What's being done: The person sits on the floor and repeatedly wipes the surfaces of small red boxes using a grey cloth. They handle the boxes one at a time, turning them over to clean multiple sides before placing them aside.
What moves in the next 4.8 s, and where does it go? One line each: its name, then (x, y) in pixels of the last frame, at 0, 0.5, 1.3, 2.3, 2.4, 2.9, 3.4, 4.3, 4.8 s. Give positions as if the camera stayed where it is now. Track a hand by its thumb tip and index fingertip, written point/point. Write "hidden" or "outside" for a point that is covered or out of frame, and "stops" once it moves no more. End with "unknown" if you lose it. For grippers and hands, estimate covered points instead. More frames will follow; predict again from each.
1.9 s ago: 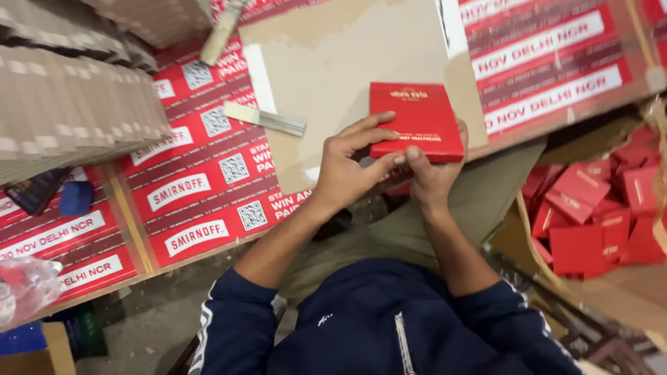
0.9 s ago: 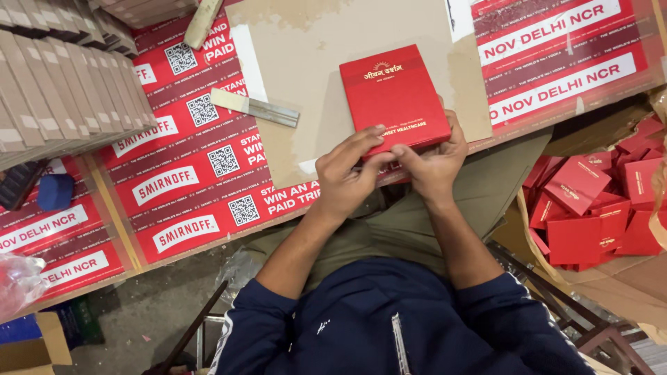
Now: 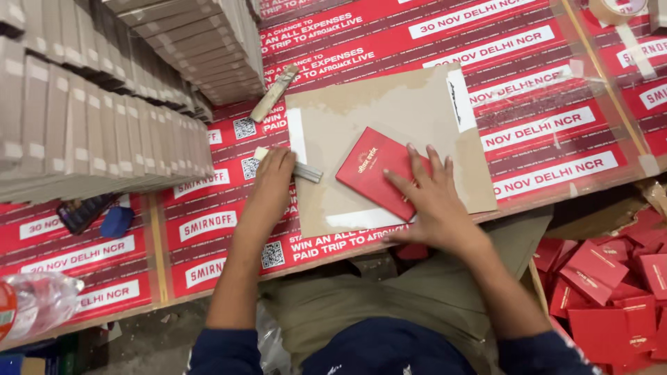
small red box with gold lettering: (379, 172) (380, 172) (402, 136) (389, 159) (391, 165) (386, 164) (415, 166) (363, 151) (365, 161)
flat metal blade tool with taped handle: (294, 167) (326, 152) (435, 168) (428, 182) (398, 157) (320, 103) (368, 143) (390, 165) (302, 109)
left hand: (281, 182)/(292, 157) (327, 168)/(325, 137) (419, 188)/(442, 154) (422, 192)/(440, 161) (391, 180)/(407, 141) (325, 117)/(326, 105) (376, 157)/(378, 124) (401, 176)/(412, 137) (305, 135)/(314, 83)
right hand: (387, 241)/(385, 173) (387, 206)/(404, 170) (411, 164)/(425, 159) (395, 184)/(402, 155) (394, 179)/(395, 161) (385, 182)/(396, 173) (402, 164)/(421, 134) (378, 171)/(388, 146) (370, 173)/(387, 162)

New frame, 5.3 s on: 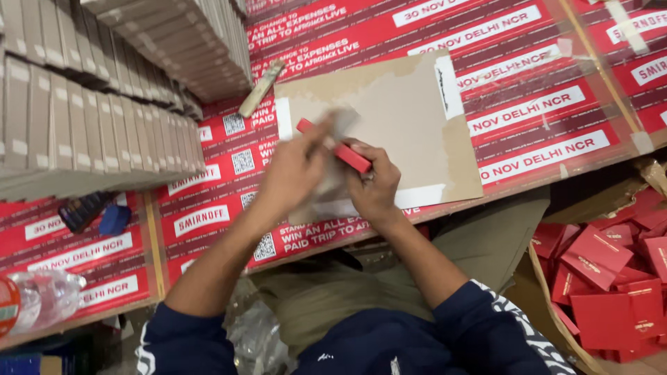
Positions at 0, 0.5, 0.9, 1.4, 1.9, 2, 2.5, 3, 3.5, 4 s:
small red box with gold lettering: (338, 149) (446, 139) hidden hidden hidden hidden hidden hidden hidden hidden
small red box with gold lettering: hidden hidden hidden hidden outside outside (390, 140) (385, 154) stops
flat metal blade tool with taped handle: (339, 125) (340, 120) (391, 19) outside outside outside (363, 45) (350, 107) (359, 131) (358, 130)
left hand: (320, 149)/(329, 117) (329, 146)/(334, 104) (383, 52)/(388, 10) (374, 1)/outside (356, 6)/outside (343, 7)/outside (369, 55)/(365, 52) (349, 125)/(342, 113) (341, 141)/(356, 128) (342, 146)/(356, 130)
right hand: (348, 157)/(359, 146) (466, 142)/(503, 135) (606, 232)/(657, 246) outside outside outside (407, 170)/(446, 131) (376, 150)/(398, 131) (394, 139)/(394, 133) (398, 137)/(394, 135)

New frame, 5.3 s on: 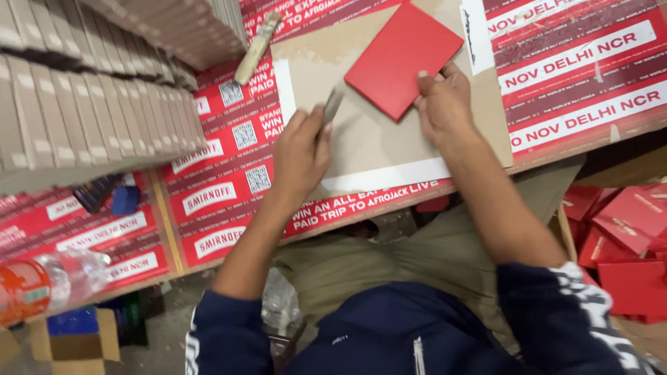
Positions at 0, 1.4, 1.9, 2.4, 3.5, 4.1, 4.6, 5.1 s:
small red box with gold lettering: (403, 59) (388, 87) (388, 85) (388, 89) (379, 94) (373, 87) (379, 88) (382, 101)
flat metal blade tool with taped handle: (331, 107) (337, 72) (350, 142) (342, 36) (317, 115) (380, 110) (436, 105) (346, 62)
left hand: (327, 133)/(329, 111) (319, 92)/(329, 69) (342, 157)/(358, 135) (330, 56)/(343, 35) (303, 117)/(314, 100) (421, 108)/(422, 98) (409, 118)/(419, 103) (336, 95)/(341, 43)
right hand: (417, 72)/(417, 57) (373, 161)/(383, 128) (377, 162)/(385, 129) (371, 166)/(380, 129) (381, 168)/(383, 136) (385, 170)/(388, 132) (387, 166)/(392, 141) (382, 128)/(386, 134)

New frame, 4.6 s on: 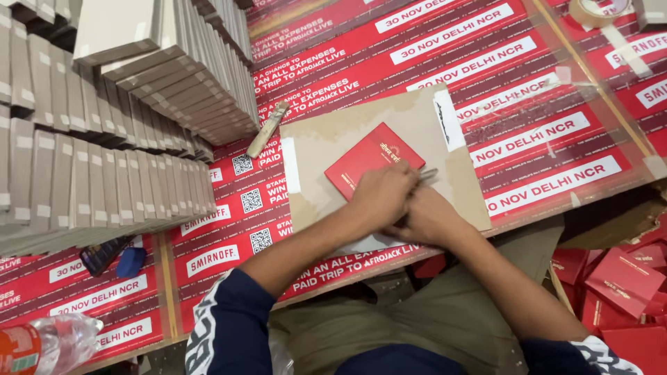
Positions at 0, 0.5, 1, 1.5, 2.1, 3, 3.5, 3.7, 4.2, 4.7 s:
small red box with gold lettering: (372, 162) (374, 173) (363, 170) (362, 183) (358, 192) (361, 175) (357, 174) (358, 174) (363, 175) (364, 175)
flat metal blade tool with taped handle: (422, 176) (345, 143) (388, 193) (348, 158) (307, 148) (316, 196) stops
left hand: (400, 187)/(407, 174) (337, 169)/(341, 131) (379, 208)/(396, 171) (339, 171)/(347, 141) (309, 170)/(311, 142) (94, 267)/(78, 269) (144, 234)/(127, 227) (151, 237)/(126, 225) (156, 232)/(111, 212) (156, 230)/(117, 212)
right hand: (382, 229)/(385, 207) (376, 196)/(380, 200) (380, 205)/(373, 211) (370, 206)/(369, 198) (365, 216)/(362, 211) (339, 221)/(345, 217) (334, 219)/(341, 215) (336, 220)/(342, 216) stops

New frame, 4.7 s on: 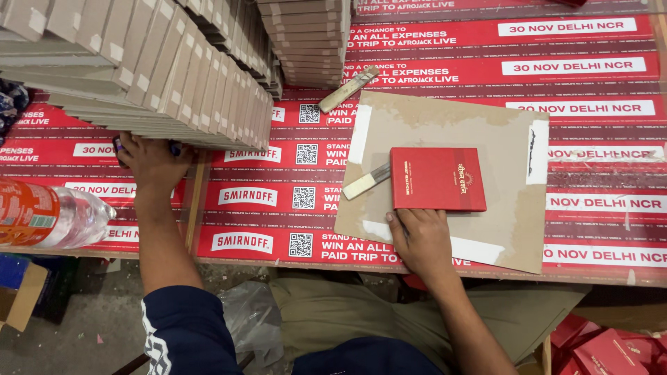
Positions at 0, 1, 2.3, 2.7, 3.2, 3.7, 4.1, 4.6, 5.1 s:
small red box with gold lettering: (438, 179) (438, 179) (439, 180) (453, 183) (492, 170) (472, 165) (474, 158) (460, 164) (462, 181)
flat metal blade tool with taped handle: (368, 182) (368, 182) (368, 182) (368, 182) (368, 182) (393, 177) (467, 95) (491, 116) (451, 159)
left hand: (195, 149)/(164, 114) (197, 148)/(164, 116) (189, 146)/(166, 119) (190, 146)/(155, 125) (198, 212)/(166, 207) (396, 188)/(387, 177) (433, 130)/(466, 97) (475, 179)/(521, 130) (465, 198)/(479, 156)
right hand: (390, 217)/(396, 210) (390, 217)/(396, 212) (391, 218)/(396, 212) (415, 215)/(418, 210) (486, 194)/(488, 191) (474, 193)/(473, 201) (469, 191)/(466, 207) (460, 198)/(458, 207) (479, 193)/(484, 175)

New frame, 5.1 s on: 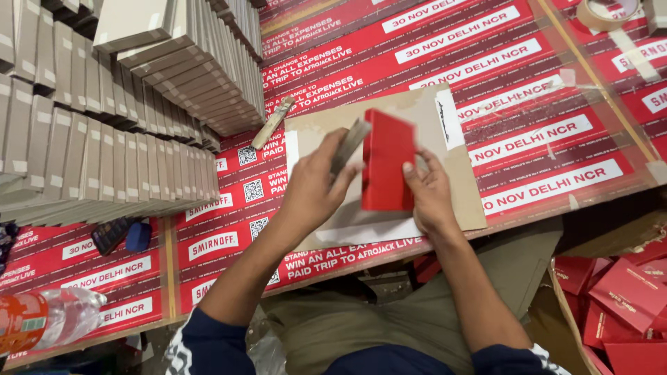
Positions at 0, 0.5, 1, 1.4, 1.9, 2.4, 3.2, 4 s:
small red box with gold lettering: (389, 161) (350, 162) (364, 165) (361, 160) (383, 173) (376, 174) (370, 167) (393, 154)
flat metal blade tool with taped handle: (349, 146) (366, 172) (312, 116) (306, 118) (342, 153) (405, 182) (407, 177) (361, 134)
left hand: (365, 175)/(361, 135) (380, 195)/(376, 162) (318, 135)/(325, 121) (308, 139)/(317, 125) (343, 160)/(349, 131) (387, 191)/(403, 161) (385, 216)/(406, 179) (347, 137)/(355, 132)
right hand: (404, 166)/(408, 149) (378, 215)/(384, 176) (376, 188)/(383, 171) (373, 183)/(384, 170) (373, 175)/(393, 138) (387, 192)/(399, 182) (373, 188)/(395, 178) (400, 204)/(405, 132)

